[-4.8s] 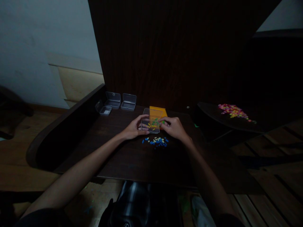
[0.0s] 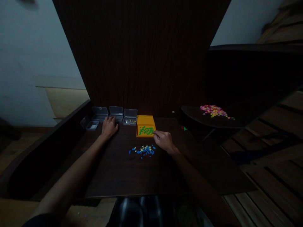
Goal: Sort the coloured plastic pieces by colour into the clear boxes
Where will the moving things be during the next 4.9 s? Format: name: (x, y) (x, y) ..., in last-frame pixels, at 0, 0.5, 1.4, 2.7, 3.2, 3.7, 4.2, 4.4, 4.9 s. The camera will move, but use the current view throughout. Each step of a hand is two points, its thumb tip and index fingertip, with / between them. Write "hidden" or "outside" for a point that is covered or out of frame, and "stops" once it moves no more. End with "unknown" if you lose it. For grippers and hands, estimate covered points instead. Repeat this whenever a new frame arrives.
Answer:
clear hinged plastic box: (116, 115) (112, 120) (112, 129) (128, 125) (132, 126) (137, 131) (140, 136) (140, 136) (133, 131)
left hand: (117, 124)/(116, 118) (112, 130)/(114, 126) (114, 138)/(110, 129) (133, 132)/(126, 117) (135, 137)/(130, 121) (139, 142)/(134, 123) (143, 148)/(140, 128) (143, 148)/(140, 128) (138, 141)/(133, 125)
right hand: (156, 135)/(153, 135) (155, 136)/(152, 136) (154, 135)/(151, 136) (156, 145)/(152, 146) (155, 146)/(153, 146) (150, 136)/(151, 137) (146, 139)/(146, 139) (146, 139)/(146, 139) (155, 140)/(155, 141)

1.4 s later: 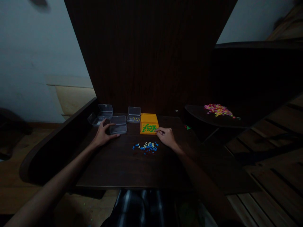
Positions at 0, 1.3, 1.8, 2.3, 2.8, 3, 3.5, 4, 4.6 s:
clear hinged plastic box: (117, 125) (133, 121) (137, 123) (142, 127) (145, 132) (144, 131) (138, 127) stops
left hand: (118, 134)/(115, 125) (137, 129)/(131, 114) (139, 134)/(134, 118) (143, 138)/(138, 120) (147, 144)/(144, 125) (146, 144)/(144, 125) (141, 137)/(137, 121) (138, 133)/(135, 124) (140, 136)/(135, 122)
right hand: (157, 133)/(154, 133) (158, 142)/(154, 143) (158, 143)/(156, 143) (153, 133)/(154, 134) (149, 135)/(150, 136) (150, 135)/(149, 136) (158, 137)/(158, 138) (159, 145)/(159, 146) (158, 143)/(157, 143)

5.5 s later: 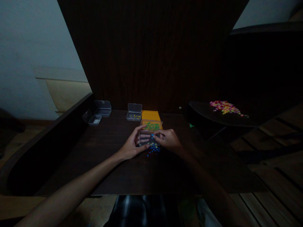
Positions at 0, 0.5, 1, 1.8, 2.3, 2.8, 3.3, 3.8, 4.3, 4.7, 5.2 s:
clear hinged plastic box: (148, 135) (142, 127) (142, 127) stops
left hand: (150, 147)/(146, 127) (143, 138)/(138, 121) (143, 137)/(137, 121) (144, 138)/(139, 123) stops
right hand: (154, 137)/(153, 136) (161, 146)/(161, 148) (162, 148)/(160, 148) (161, 148)/(158, 147) (164, 146)/(160, 144) (162, 146)/(158, 146) (162, 149)/(161, 148) (159, 144)/(158, 145) (163, 145)/(161, 146) (164, 151)/(161, 147) (163, 149)/(161, 148)

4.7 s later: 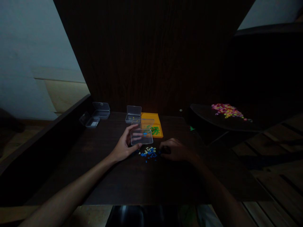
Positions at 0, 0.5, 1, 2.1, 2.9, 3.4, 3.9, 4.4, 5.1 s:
clear hinged plastic box: (142, 134) (142, 134) (142, 134) (142, 137) (139, 130) stops
right hand: (163, 156)/(161, 152) (162, 154)/(160, 153) (162, 155)/(161, 152) (143, 143)/(143, 138) (155, 151)/(155, 151) (156, 150)/(155, 149) (156, 152)/(152, 149) stops

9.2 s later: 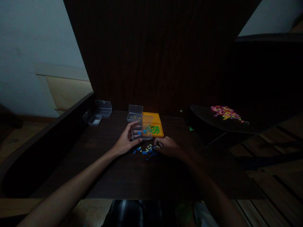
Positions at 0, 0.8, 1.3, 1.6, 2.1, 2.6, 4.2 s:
few blue plastic pieces: hidden hidden (158, 139) (145, 135) (143, 136) stops
right hand: (156, 148)/(155, 146) (155, 149)/(155, 147) (158, 140)/(157, 140) (148, 137)/(148, 135) (146, 139)/(145, 137) (159, 144)/(159, 144) (160, 152)/(157, 153)

